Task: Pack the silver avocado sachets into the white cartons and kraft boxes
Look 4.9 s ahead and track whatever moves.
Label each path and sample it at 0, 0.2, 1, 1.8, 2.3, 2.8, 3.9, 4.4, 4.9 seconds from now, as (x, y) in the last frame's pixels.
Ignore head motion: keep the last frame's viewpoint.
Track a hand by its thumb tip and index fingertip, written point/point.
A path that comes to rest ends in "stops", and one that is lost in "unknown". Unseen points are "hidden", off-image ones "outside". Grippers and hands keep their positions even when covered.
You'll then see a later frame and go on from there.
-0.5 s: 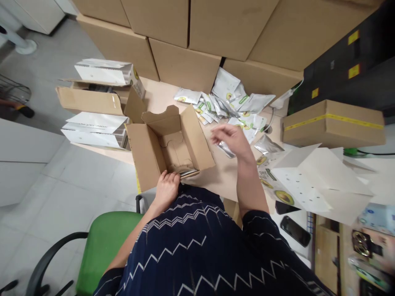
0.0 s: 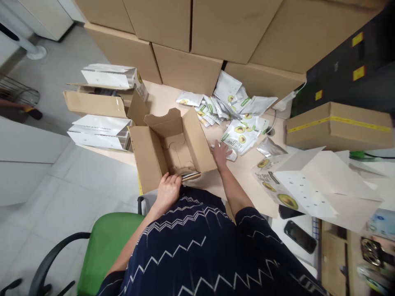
silver avocado sachet: (228, 153) (225, 151) (215, 145) (184, 173) (187, 174) (188, 174) (188, 171) hidden hidden
silver avocado sachet: (238, 136) (238, 136) (238, 136) (238, 136) (238, 136) (238, 136) (236, 138) (244, 122) (172, 158)
left hand: (179, 181)/(182, 179) (179, 181)/(182, 179) (179, 182)/(182, 180) (180, 182)/(183, 179) (182, 181)/(180, 171) (182, 180)/(181, 167) stops

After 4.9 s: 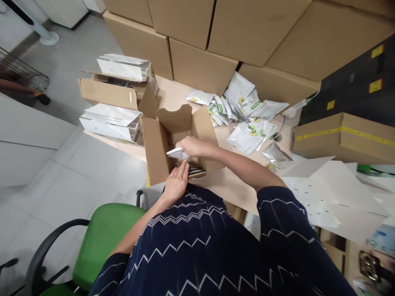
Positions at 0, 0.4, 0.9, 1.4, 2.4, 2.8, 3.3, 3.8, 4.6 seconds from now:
silver avocado sachet: (180, 153) (181, 158) (181, 160) (181, 161) (186, 160) (186, 161) hidden hidden hidden
silver avocado sachet: (247, 138) (247, 138) (247, 138) (247, 138) (248, 143) (258, 129) (181, 150) (183, 156) (184, 154)
left hand: (185, 177)/(188, 164) (186, 177)/(187, 164) (188, 179)/(185, 167) (189, 178)/(184, 166) (189, 178)/(185, 168) (189, 178)/(185, 168) (189, 178)/(185, 170) stops
right hand: (183, 151)/(181, 153) (186, 160)/(185, 160) (186, 164)/(185, 163) (185, 166)/(183, 166) (235, 147)/(239, 140) (261, 138)/(259, 125) (186, 149)/(178, 151) (188, 160)/(183, 161) (235, 131)/(237, 126)

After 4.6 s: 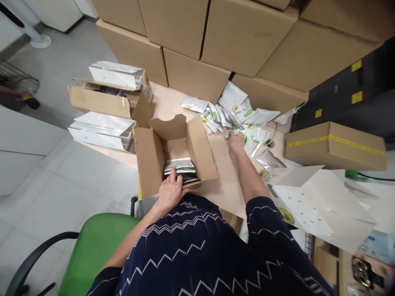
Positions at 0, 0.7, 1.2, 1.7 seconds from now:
silver avocado sachet: (239, 136) (221, 146) (190, 140) (174, 158)
left hand: (186, 189)/(179, 181) (186, 189)/(180, 182) (187, 189)/(180, 183) (187, 190)/(178, 172)
right hand: (230, 139)/(231, 133) (225, 145)/(222, 140) (202, 138)/(198, 133) (174, 159)/(169, 153)

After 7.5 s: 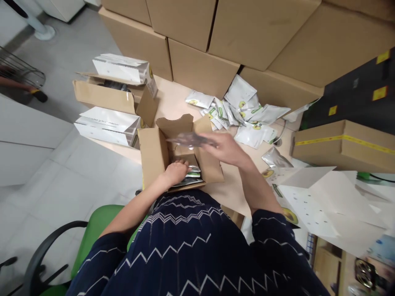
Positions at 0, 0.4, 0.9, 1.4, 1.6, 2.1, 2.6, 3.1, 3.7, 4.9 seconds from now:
silver avocado sachet: (192, 141) (178, 157) (184, 162) hidden hidden hidden hidden hidden hidden hidden
silver avocado sachet: (249, 136) (249, 136) (249, 136) (250, 134) (250, 134) (248, 140) (207, 137) (178, 152) (185, 156) hidden
left hand: (190, 168)/(188, 164) (180, 164)/(182, 163) (179, 163)/(181, 153) (179, 164)/(185, 161) (180, 165)/(185, 161) (179, 165)/(185, 161) (184, 167)/(188, 160) (183, 162)/(182, 160) (183, 161)/(182, 157) unknown
right hand: (204, 144)/(197, 139) (184, 161)/(183, 160) (188, 164)/(186, 164) (247, 133)/(254, 133) (248, 137)/(266, 137) (249, 144)/(250, 142) (226, 142)/(220, 143) (180, 155)/(179, 155) (182, 158)/(180, 156) (237, 120)/(237, 118)

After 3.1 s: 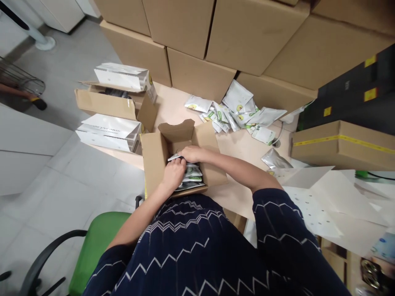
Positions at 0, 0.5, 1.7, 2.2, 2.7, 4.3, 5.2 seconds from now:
silver avocado sachet: (179, 156) (186, 160) hidden hidden hidden hidden hidden
silver avocado sachet: (237, 96) (237, 96) (236, 99) (220, 107) (180, 152) (184, 157) hidden
silver avocado sachet: hidden hidden hidden hidden (238, 123) (243, 124) (173, 139)
right hand: (181, 159)/(180, 159) (184, 161)/(181, 160) (236, 123)/(236, 121) (242, 115)/(233, 119) (186, 151)/(182, 153) (247, 127)/(244, 124) (190, 144)/(184, 138)

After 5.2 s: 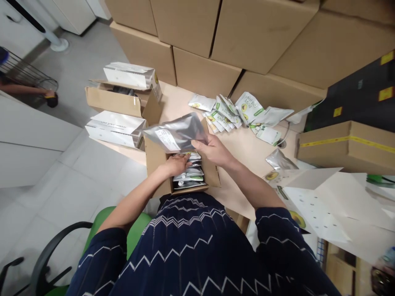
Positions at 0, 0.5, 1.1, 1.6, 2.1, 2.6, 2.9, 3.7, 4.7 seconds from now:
silver avocado sachet: (177, 134) (185, 147) (186, 151) (188, 151) hidden hidden hidden hidden hidden
silver avocado sachet: (230, 106) (230, 106) (230, 106) (230, 106) (229, 105) (243, 83) (190, 139) (180, 147) (186, 144)
left hand: (192, 163)/(191, 155) (192, 164)/(191, 156) (188, 157)/(185, 154) (178, 155)/(179, 155) (178, 156)/(180, 158) (179, 156)/(180, 157) (179, 156)/(181, 154) (180, 157)/(181, 157) (179, 151)/(179, 150)
right hand: (193, 140)/(187, 134) (195, 144)/(189, 144) (188, 153)/(187, 151) (187, 126)/(187, 129) (218, 111)/(223, 106) (250, 92)/(240, 95) (200, 137)/(194, 137) (186, 151)/(185, 148) (185, 136)/(182, 135)

